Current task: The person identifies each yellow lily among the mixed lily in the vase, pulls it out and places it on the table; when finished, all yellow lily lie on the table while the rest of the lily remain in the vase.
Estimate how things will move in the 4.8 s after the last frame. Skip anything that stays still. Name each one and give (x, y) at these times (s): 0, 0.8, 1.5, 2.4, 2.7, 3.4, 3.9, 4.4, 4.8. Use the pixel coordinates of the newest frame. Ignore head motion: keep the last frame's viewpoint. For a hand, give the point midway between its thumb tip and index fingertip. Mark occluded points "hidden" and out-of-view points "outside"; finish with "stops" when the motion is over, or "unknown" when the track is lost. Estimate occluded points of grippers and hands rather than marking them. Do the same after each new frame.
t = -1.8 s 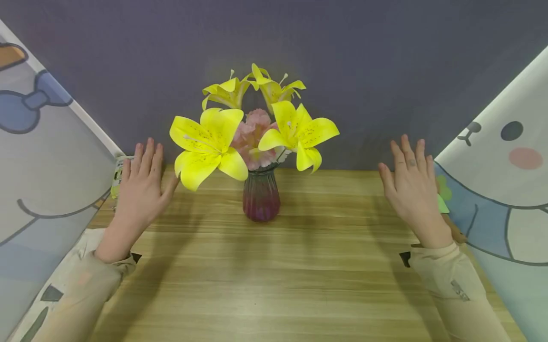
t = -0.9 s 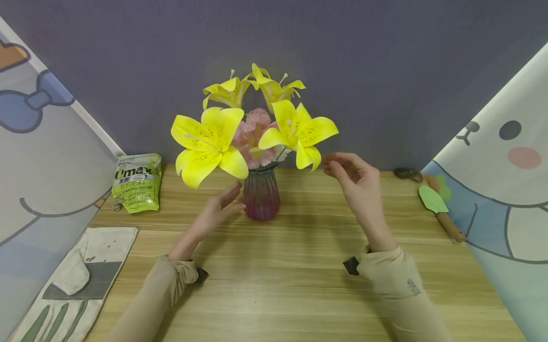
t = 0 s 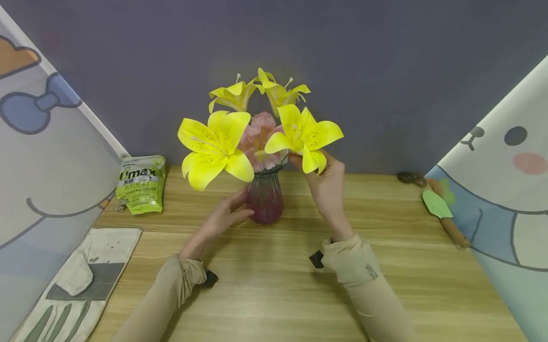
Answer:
yellow lily: (303, 140) (305, 141) (311, 134) (352, 120) (367, 118) (404, 117) (430, 114) (448, 109) (470, 106)
right hand: (293, 153) (289, 150) (292, 148) (318, 136) (329, 134) (360, 126) (381, 123) (404, 119) (426, 116)

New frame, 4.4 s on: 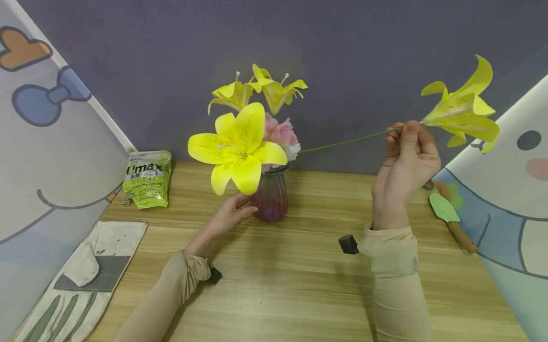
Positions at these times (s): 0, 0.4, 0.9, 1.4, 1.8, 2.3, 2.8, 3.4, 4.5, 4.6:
yellow lily: (461, 110) (483, 107) (504, 105) (398, 110) (347, 132) (316, 156) (308, 167) (304, 172) stops
right hand: (415, 119) (438, 117) (461, 115) (381, 133) (341, 156) (317, 175) (307, 186) (304, 191) (305, 116) (301, 114)

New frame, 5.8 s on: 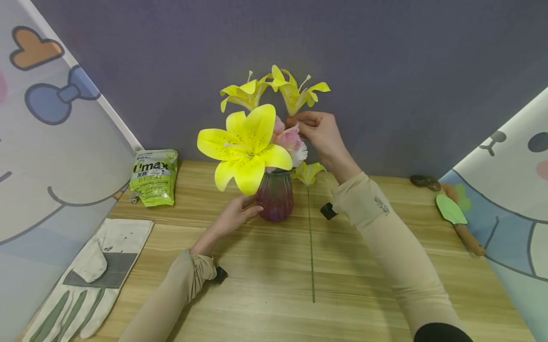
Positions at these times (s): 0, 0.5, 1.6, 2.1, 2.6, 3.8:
yellow lily: (297, 93) (313, 90) (352, 90) (368, 88) (386, 84) (427, 65)
right hand: (290, 117) (299, 116) (326, 111) (340, 107) (352, 102) (386, 83)

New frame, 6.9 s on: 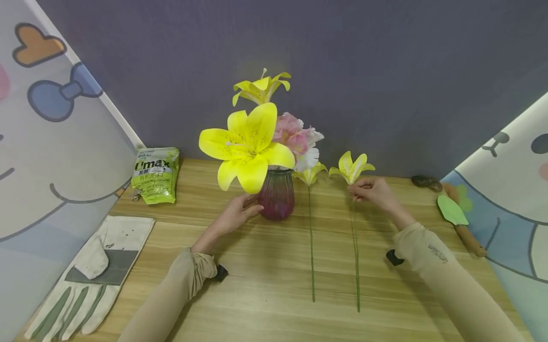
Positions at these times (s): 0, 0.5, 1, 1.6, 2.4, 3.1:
yellow lily: (351, 168) (345, 176) stops
right hand: (353, 191) (346, 200) (355, 192) (358, 159) (311, 102) (271, 105)

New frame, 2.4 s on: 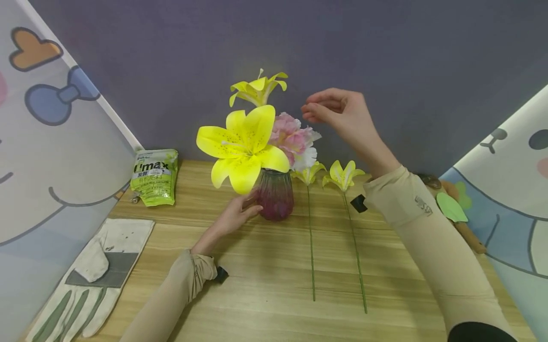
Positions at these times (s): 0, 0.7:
right hand: (308, 102) (268, 105)

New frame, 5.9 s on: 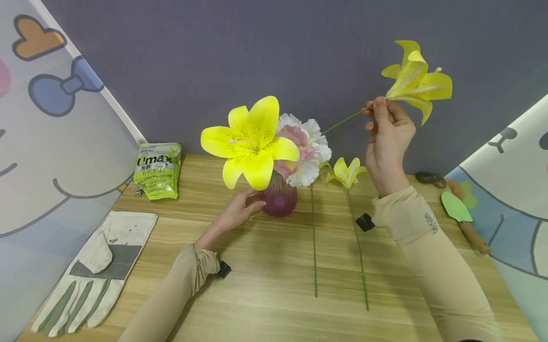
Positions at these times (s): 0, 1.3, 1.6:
yellow lily: (417, 82) (463, 79) (494, 78)
right hand: (382, 94) (427, 87) (454, 84)

